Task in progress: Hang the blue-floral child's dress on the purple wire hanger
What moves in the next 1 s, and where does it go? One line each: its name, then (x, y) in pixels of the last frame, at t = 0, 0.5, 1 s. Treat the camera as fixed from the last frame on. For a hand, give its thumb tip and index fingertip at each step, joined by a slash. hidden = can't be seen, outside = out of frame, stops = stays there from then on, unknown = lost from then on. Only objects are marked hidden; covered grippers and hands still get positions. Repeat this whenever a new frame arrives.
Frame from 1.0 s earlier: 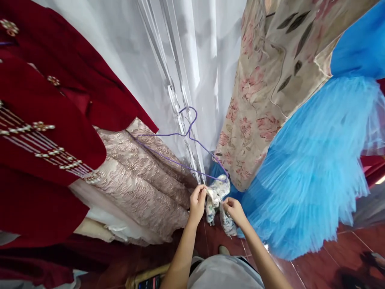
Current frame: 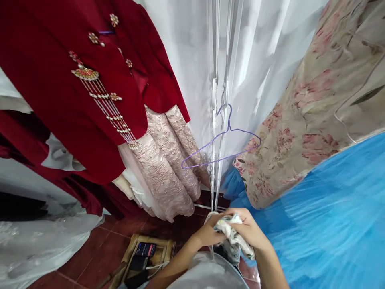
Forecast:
blue-floral child's dress: (231, 234) (216, 206) (187, 184)
left hand: (231, 236)/(233, 226) (177, 180)/(178, 181) (176, 152)/(172, 156)
right hand: (226, 221)/(226, 224) (243, 186)/(243, 182) (212, 167)/(212, 159)

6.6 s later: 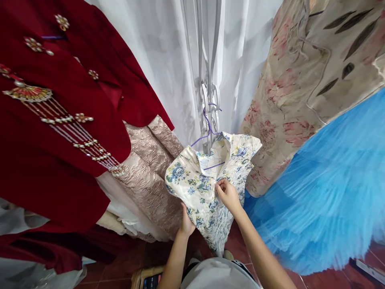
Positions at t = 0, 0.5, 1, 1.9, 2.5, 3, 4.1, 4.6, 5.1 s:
blue-floral child's dress: (212, 189) (212, 178) (215, 176) (208, 185) (207, 175) (221, 179) (263, 232) (211, 210) (198, 193)
left hand: (186, 201)/(198, 199) (189, 199)/(185, 195) (218, 206)/(217, 210) (198, 184)/(199, 175) (160, 135)/(165, 138) (177, 175)/(180, 179) (221, 238)/(212, 231) (175, 175)/(179, 173) (175, 148)/(180, 150)
right hand: (217, 185)/(218, 187) (216, 195)/(218, 201) (218, 206)/(221, 214) (210, 159)/(209, 164) (207, 177)/(210, 182) (210, 196)/(210, 199) (279, 188)/(270, 190) (223, 171)/(222, 154) (216, 171)/(215, 176)

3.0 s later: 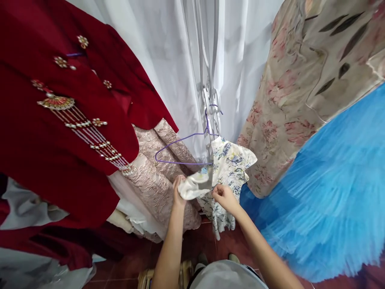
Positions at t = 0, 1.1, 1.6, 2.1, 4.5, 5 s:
blue-floral child's dress: (224, 178) (266, 230) (213, 208) (201, 192) (207, 213) (211, 194)
left hand: (181, 174)/(184, 178) (223, 235)/(215, 229) (180, 174)/(183, 172) (179, 149)/(184, 151) unknown
right hand: (213, 195)/(213, 198) (281, 187)/(272, 189) (224, 170)/(224, 154) (218, 171)/(217, 176) (192, 191)/(190, 191) (257, 205)/(255, 204)

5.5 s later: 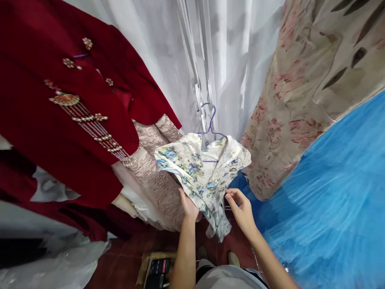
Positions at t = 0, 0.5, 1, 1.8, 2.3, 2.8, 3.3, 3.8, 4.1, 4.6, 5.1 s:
blue-floral child's dress: (206, 178) (210, 174) (214, 176) (214, 170) (218, 181) (216, 177) (200, 168) (208, 190) (209, 211) (254, 214) (226, 184)
right hand: (226, 194)/(226, 193) (213, 192)/(217, 200) (217, 192)/(221, 198) (214, 195)/(216, 200) (215, 155)/(212, 163) (206, 152)/(208, 159) (205, 175)/(207, 183) (204, 185)/(206, 181) (209, 199)/(208, 197) (267, 161)/(263, 158) (239, 149)/(239, 147)

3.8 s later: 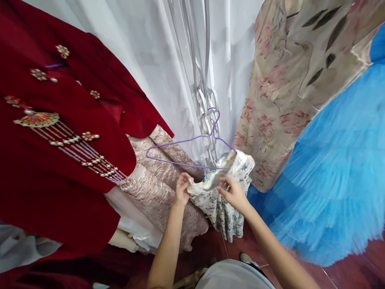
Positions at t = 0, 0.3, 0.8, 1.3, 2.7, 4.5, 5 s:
blue-floral child's dress: (224, 194) (233, 215) (277, 204) (241, 183) (232, 180) (217, 184) (214, 178)
purple wire hanger: (202, 150) (202, 150) (202, 150) (202, 150) (214, 141) hidden (220, 143)
left hand: (191, 181)/(189, 177) (234, 197)/(233, 185) (239, 205)/(238, 212) (185, 195)/(190, 191) (191, 149)/(197, 145) unknown
right hand: (218, 189)/(217, 185) (231, 202)/(227, 200) (275, 152)/(271, 151) (249, 146)/(247, 145) unknown

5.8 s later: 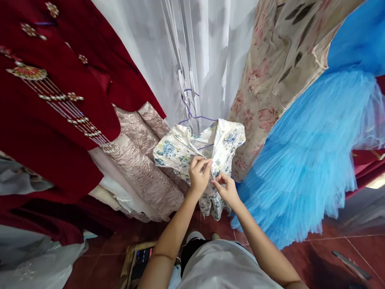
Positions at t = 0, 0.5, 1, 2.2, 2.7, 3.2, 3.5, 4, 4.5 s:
blue-floral child's dress: (202, 162) (200, 162) (188, 162) (195, 168) (204, 179) (197, 208) (199, 204) (211, 184) (197, 168)
left hand: (209, 160)/(211, 159) (195, 125)/(196, 127) (191, 137)/(196, 138) (147, 150)/(145, 148) (189, 173)/(189, 172) (197, 200)/(202, 195) (175, 193)/(173, 194) (183, 206)/(180, 201) (171, 180)/(170, 177)
right hand: (212, 180)/(216, 184) (207, 186)/(212, 190) (192, 139)/(193, 143) (196, 167)/(196, 170) (203, 188)/(205, 180) (204, 185)/(206, 187) (225, 177)/(227, 174) (234, 135)/(236, 136) (200, 123)/(207, 128)

